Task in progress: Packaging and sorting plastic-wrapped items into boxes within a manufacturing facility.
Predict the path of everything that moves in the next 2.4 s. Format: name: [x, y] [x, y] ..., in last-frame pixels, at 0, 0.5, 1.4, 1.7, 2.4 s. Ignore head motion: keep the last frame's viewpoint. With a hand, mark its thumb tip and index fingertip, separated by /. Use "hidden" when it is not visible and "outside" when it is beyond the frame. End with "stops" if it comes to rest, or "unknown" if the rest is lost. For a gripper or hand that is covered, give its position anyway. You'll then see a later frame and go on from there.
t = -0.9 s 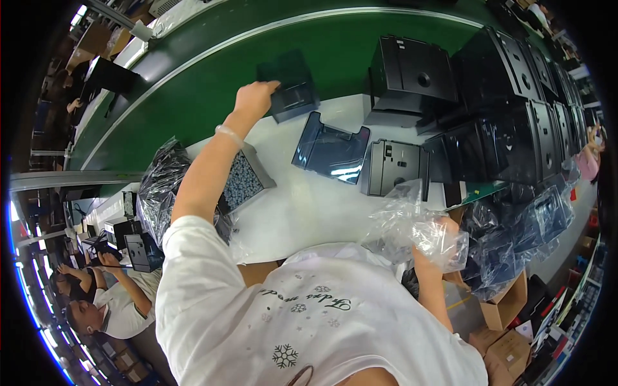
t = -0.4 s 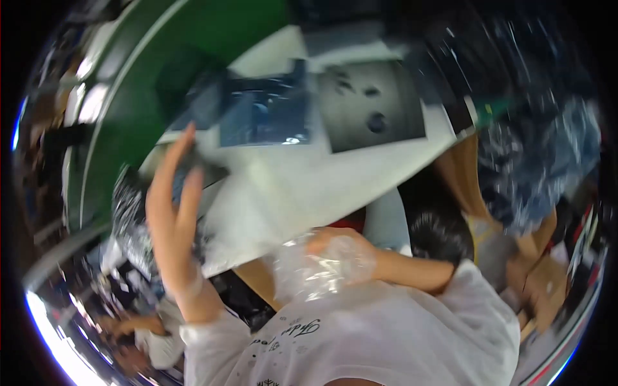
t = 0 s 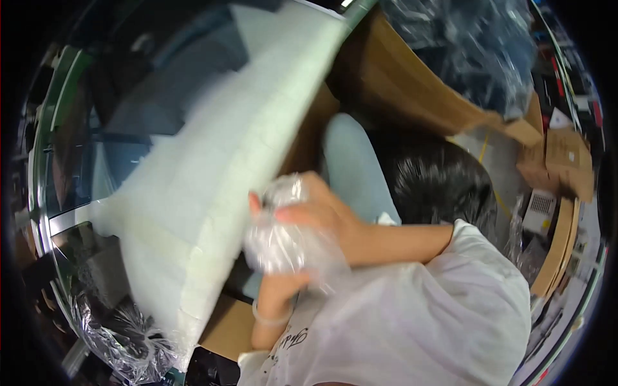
clear plastic bag: [288, 236] [330, 196] hidden hidden hidden
left hand: [303, 256]/[291, 214] [328, 184]/[338, 167] [389, 224]/[397, 221] [353, 174]/[354, 158] [367, 152]/[365, 150]
right hand: [283, 229]/[264, 198] [339, 223]/[333, 196] [385, 181]/[389, 175] [419, 195]/[421, 189] [306, 142]/[302, 143]

